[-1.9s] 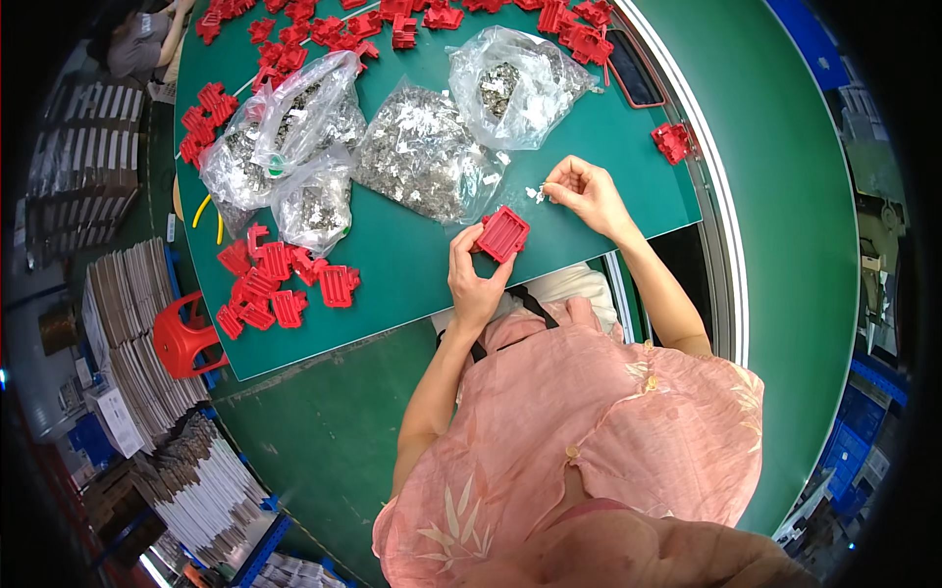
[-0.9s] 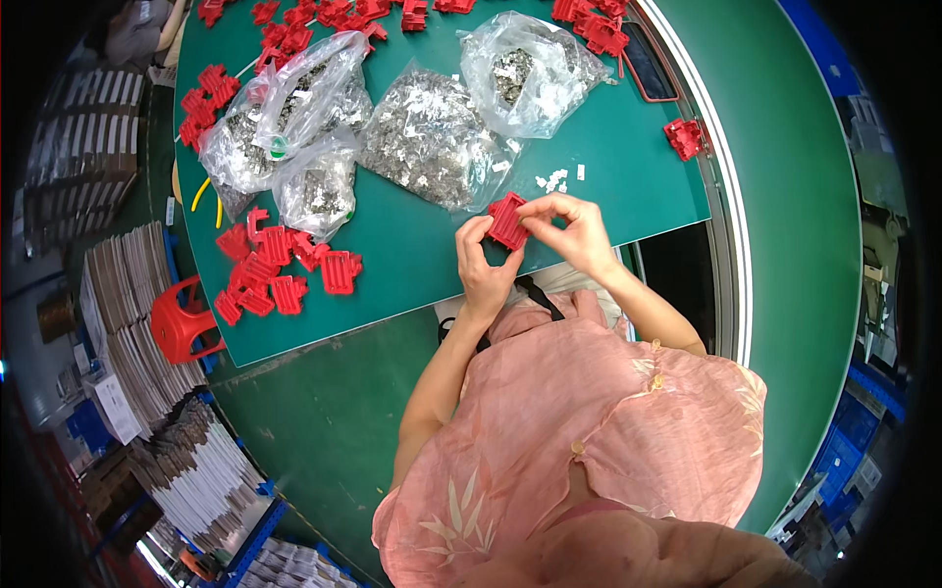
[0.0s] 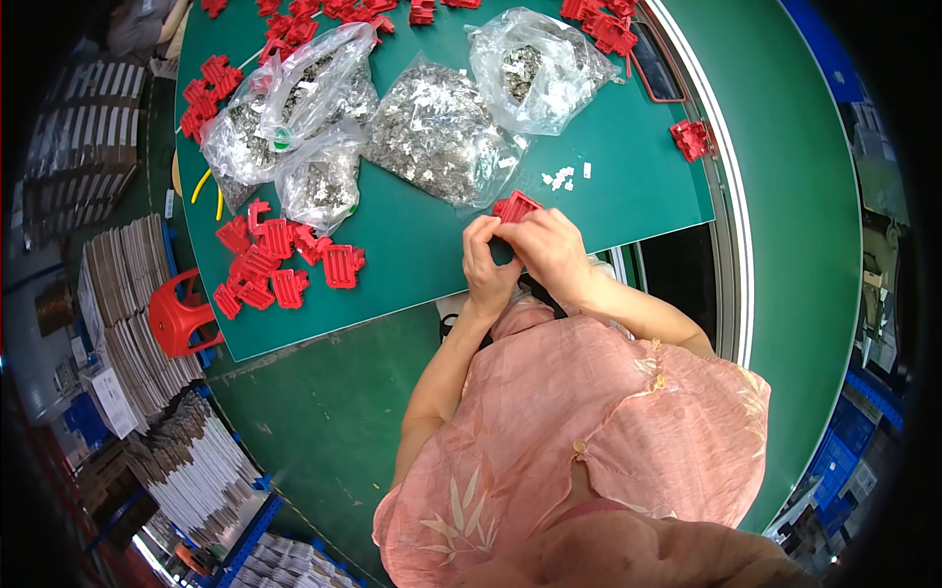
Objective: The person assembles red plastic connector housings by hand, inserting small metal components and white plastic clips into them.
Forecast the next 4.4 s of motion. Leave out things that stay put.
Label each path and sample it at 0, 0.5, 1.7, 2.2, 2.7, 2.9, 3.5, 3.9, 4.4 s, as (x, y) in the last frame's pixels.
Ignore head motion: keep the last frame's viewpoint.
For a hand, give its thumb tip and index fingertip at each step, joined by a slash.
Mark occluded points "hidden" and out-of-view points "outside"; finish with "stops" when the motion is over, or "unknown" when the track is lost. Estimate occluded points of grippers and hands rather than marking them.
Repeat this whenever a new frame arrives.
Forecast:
right hand: (514, 244)/(503, 229) (493, 157)/(494, 151) (540, 216)/(539, 202) (537, 222)/(531, 200) (530, 82)/(530, 76) (512, 61)/(515, 58) (515, 71)/(517, 68) (532, 71)/(534, 63) (535, 198)/(529, 180)

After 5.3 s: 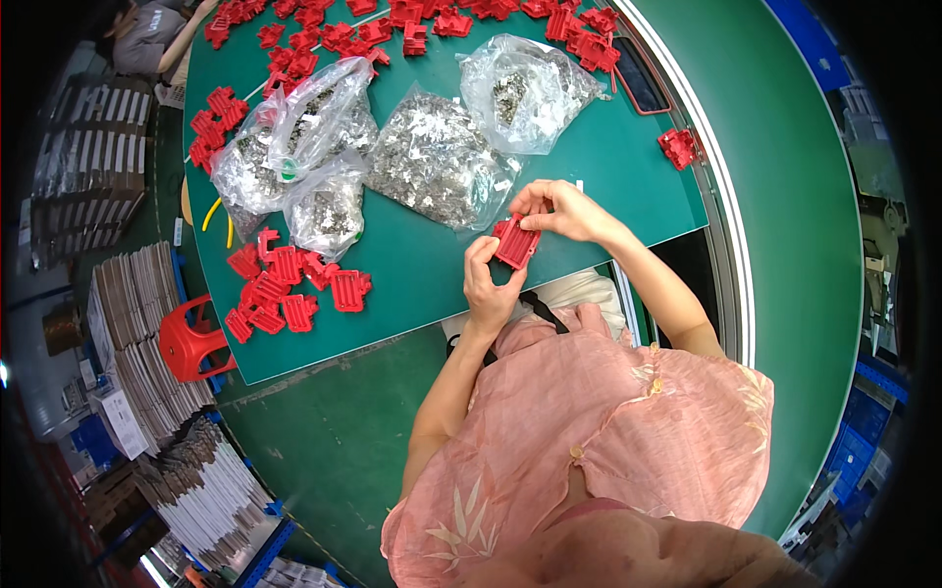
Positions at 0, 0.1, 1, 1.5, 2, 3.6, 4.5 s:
red plastic connector housing: (515, 241) (515, 243) (372, 265) stops
red plastic connector housing: (562, 24) (562, 24) (551, 32) (508, 191) (510, 252) (523, 249) (509, 233)
left hand: (521, 261)/(496, 240) (520, 263)/(496, 242) (393, 282)/(353, 270) (521, 244)/(479, 213) (521, 267)/(491, 237) (539, 258)/(509, 219) (516, 250)/(496, 232)
right hand: (524, 222)/(517, 209) (520, 226)/(514, 215) (548, 25)/(552, 11) (529, 171)/(525, 149) (563, 197)/(566, 186) (517, 233)/(522, 226) (509, 253)/(495, 236)

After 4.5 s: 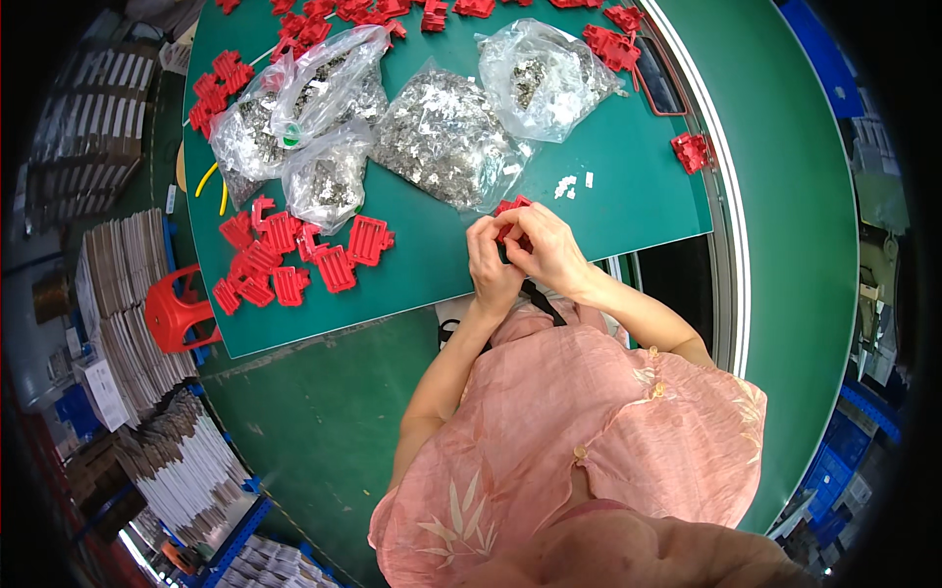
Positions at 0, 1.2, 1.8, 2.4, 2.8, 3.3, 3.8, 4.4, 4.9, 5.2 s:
left hand: (519, 237)/(500, 217) (540, 243)/(509, 217) stops
right hand: (513, 239)/(500, 221) (537, 175)/(514, 158) (524, 151)/(532, 149) (539, 214)/(533, 194) (531, 211)/(526, 195) (495, 161)/(493, 153) (493, 157)/(496, 154) (546, 213)/(542, 202) (550, 222)/(539, 193) (547, 221)/(543, 205)

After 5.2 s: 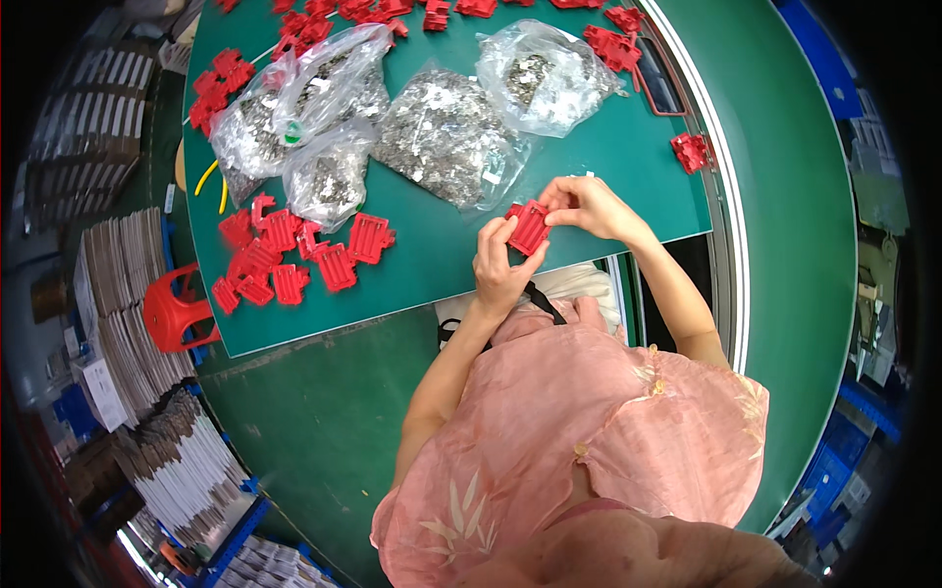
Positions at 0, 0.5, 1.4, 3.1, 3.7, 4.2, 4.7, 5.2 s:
red plastic connector housing: (527, 228) (437, 244) (402, 239) stops
red plastic connector housing: (475, 6) (475, 6) (474, 8) (520, 234) (517, 227) stops
left hand: (542, 244)/(514, 218) (456, 251)/(419, 239) (417, 255)/(379, 243) (530, 249)/(505, 217) (529, 243)/(501, 213) (530, 244)/(499, 220) stops
right hand: (548, 220)/(544, 204) (528, 164)/(524, 151) (477, 12)/(475, 14) (591, 200)/(590, 182) (577, 270)/(579, 254) (534, 248)/(535, 241) (519, 249)/(527, 248) (522, 247)/(527, 247)

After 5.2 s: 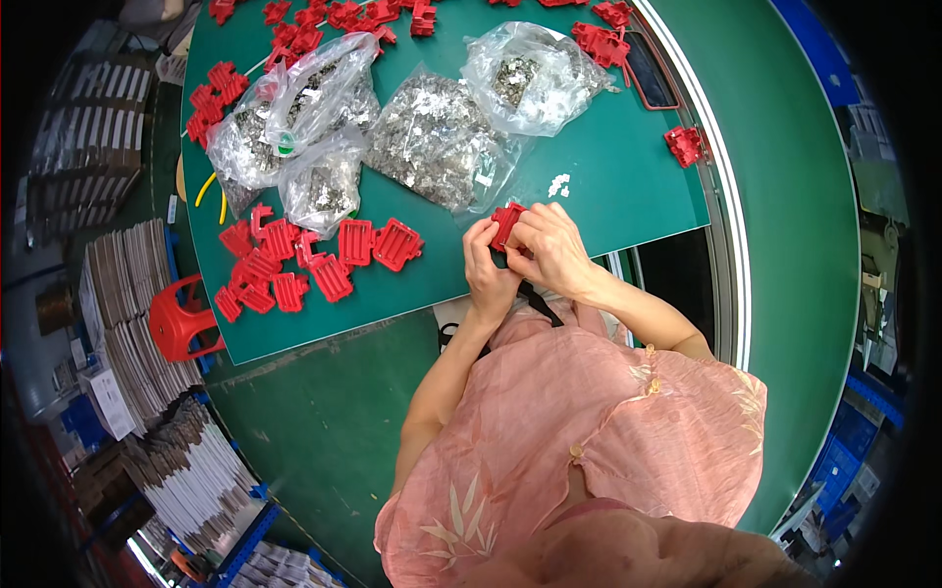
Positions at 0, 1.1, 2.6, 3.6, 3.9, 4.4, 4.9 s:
red plastic connector housing: (508, 226) (512, 229) (513, 230) (523, 242) (521, 242) (521, 238) (519, 233)
left hand: (521, 243)/(497, 224) (527, 243)/(494, 224) (528, 244)/(499, 222) (535, 258)/(507, 235) (534, 257)/(506, 233) (535, 254)/(505, 230) (534, 248)/(502, 226)
right hand: (516, 248)/(521, 248) (578, 210)/(583, 209) (530, 221)/(526, 203) (578, 181)/(578, 169) (569, 184)/(568, 174) (592, 255)/(591, 229) (577, 250)/(575, 239)

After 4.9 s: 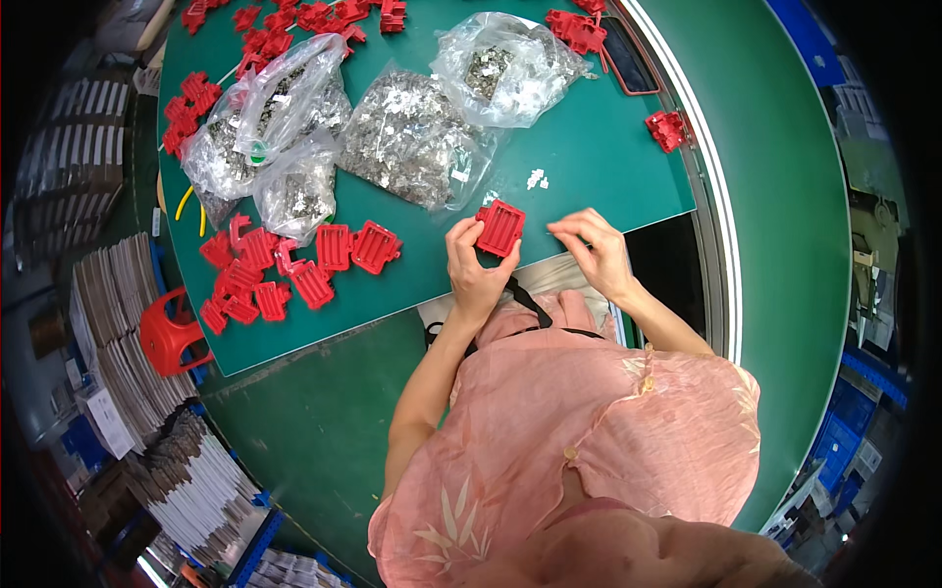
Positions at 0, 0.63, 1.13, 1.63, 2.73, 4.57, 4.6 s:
red plastic connector housing: (499, 228) (495, 223) (495, 226) (496, 227) hidden (188, 269) (192, 266)
right hand: (560, 242)/(556, 231) (495, 247)/(482, 233) (485, 180)/(479, 169) (458, 169)/(461, 166) (522, 212)/(518, 202) (493, 176)/(485, 169) (498, 162)/(491, 154)

